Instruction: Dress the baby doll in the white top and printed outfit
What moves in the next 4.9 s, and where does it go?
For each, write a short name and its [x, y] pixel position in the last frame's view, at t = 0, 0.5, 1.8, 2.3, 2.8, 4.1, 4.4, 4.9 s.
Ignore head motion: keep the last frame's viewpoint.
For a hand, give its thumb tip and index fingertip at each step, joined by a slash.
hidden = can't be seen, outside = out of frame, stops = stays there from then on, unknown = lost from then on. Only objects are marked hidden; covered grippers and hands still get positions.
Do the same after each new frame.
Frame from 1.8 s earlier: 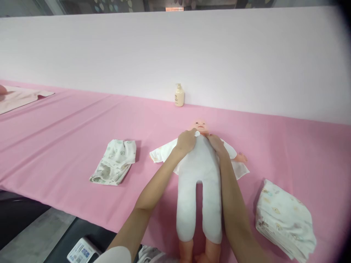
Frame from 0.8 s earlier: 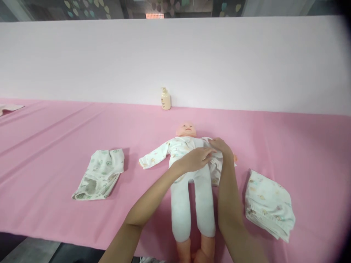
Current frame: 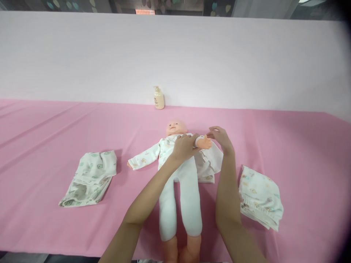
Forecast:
baby doll: [181, 168] [179, 166] hidden [178, 163] hidden [181, 159] [179, 158] [180, 153]
white baby top: [171, 149] [167, 148] [168, 148] [192, 147] [183, 152] [181, 148] stops
left hand: [200, 147]/[199, 141] [195, 140]/[194, 133] unknown
right hand: [210, 130]/[207, 131] [201, 146]/[204, 142] [213, 131]/[210, 130] [209, 131]/[207, 130] [189, 147]/[181, 143] [184, 139]/[188, 134] [185, 135]/[186, 135] [185, 134]/[186, 139]

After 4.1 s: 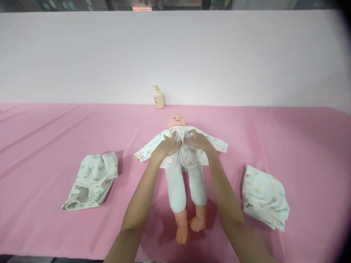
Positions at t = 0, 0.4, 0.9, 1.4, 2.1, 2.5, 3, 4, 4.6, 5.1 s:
white baby top: [183, 148] [183, 147] [184, 148] [202, 146] stops
white baby pants with pastel print: [265, 197] [265, 197] [265, 197] [265, 197] [262, 191] [246, 233] outside [206, 202] [199, 189] hidden
left hand: [182, 141]/[175, 132] [182, 142]/[179, 132] [165, 133]/[167, 134] [148, 138]/[147, 131] [197, 168]/[195, 153] outside/[263, 212] outside/[212, 202] [210, 190]/[205, 135] [166, 145]/[177, 129] unknown
right hand: [185, 139]/[189, 133] [186, 135]/[187, 135] [185, 134]/[187, 138] [252, 130]/[250, 127] [264, 200]/[260, 196] [244, 225]/[242, 206] outside [199, 197]/[195, 168] [229, 155]/[225, 155] [255, 186]/[253, 188]

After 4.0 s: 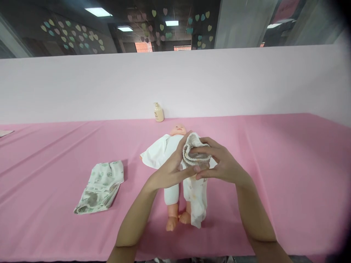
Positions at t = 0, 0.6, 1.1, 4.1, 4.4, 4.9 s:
white baby pants with pastel print: [196, 175] [190, 169] [181, 210] [187, 177] [193, 168] [192, 168]
left hand: [199, 169]/[194, 132] [168, 143]/[175, 131] [129, 200]/[144, 192] [174, 151]/[176, 150] [183, 157]/[186, 150] [185, 156]/[188, 149]
right hand: [193, 176]/[188, 156] [211, 145]/[209, 146] [223, 157]/[224, 161] [188, 167]/[187, 159] [193, 149]/[188, 145] [200, 154]/[191, 149]

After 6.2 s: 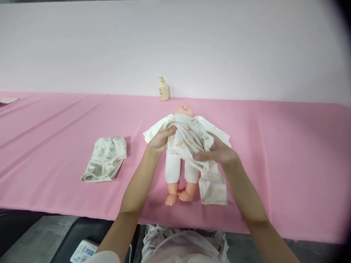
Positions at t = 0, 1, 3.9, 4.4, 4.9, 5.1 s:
white baby pants with pastel print: [195, 148] [203, 167] [180, 161] stops
left hand: [180, 126]/[183, 127] [165, 147]/[169, 141] [165, 138]/[171, 145] [169, 139]/[174, 135] [177, 138]/[174, 140] [178, 136]/[171, 140]
right hand: [195, 156]/[186, 135] [176, 147]/[179, 141] [170, 199]/[159, 196] [182, 148]/[177, 141] [179, 135]/[182, 137] [177, 136]/[179, 136]

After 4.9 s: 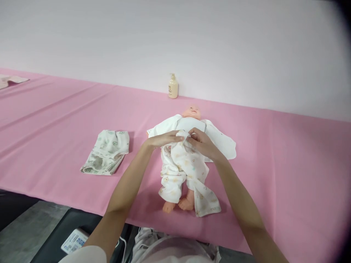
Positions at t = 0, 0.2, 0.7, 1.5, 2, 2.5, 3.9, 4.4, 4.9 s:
white baby pants with pastel print: [185, 167] [185, 167] [184, 166] [184, 165] [183, 164] [179, 165] [182, 164] [179, 161] [178, 163]
left hand: [184, 141]/[180, 142] [186, 139]/[178, 142] [186, 141]/[185, 139] [181, 140]/[180, 137] [183, 147]/[181, 143] [183, 147]/[183, 143] [185, 141]/[188, 139] [183, 130]/[185, 133] [179, 136]/[184, 135]
right hand: [186, 138]/[189, 140] [185, 139]/[187, 139] [185, 139]/[184, 139] [182, 150]/[185, 146] [184, 146]/[183, 144] [185, 141]/[184, 136] [184, 139]/[182, 137] [183, 142]/[180, 141] [188, 146]/[187, 143]

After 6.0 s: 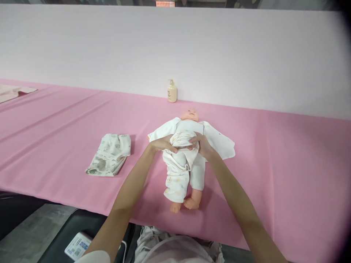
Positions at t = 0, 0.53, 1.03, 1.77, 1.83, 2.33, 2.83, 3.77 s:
baby doll: [190, 130] [190, 130] [183, 134] [184, 133] [185, 133] stops
left hand: [178, 153]/[188, 143] [180, 148]/[184, 140] [169, 147]/[175, 149] [161, 144]/[168, 146] [160, 144]/[170, 144] [163, 142]/[178, 137] [168, 140]/[164, 137] [169, 146]/[185, 142]
right hand: [189, 142]/[191, 141] [205, 160]/[197, 151] [197, 159]/[201, 147] [196, 152]/[191, 144] [197, 152]/[191, 145] [201, 154]/[192, 148] [200, 150]/[191, 143] [194, 151]/[193, 137]

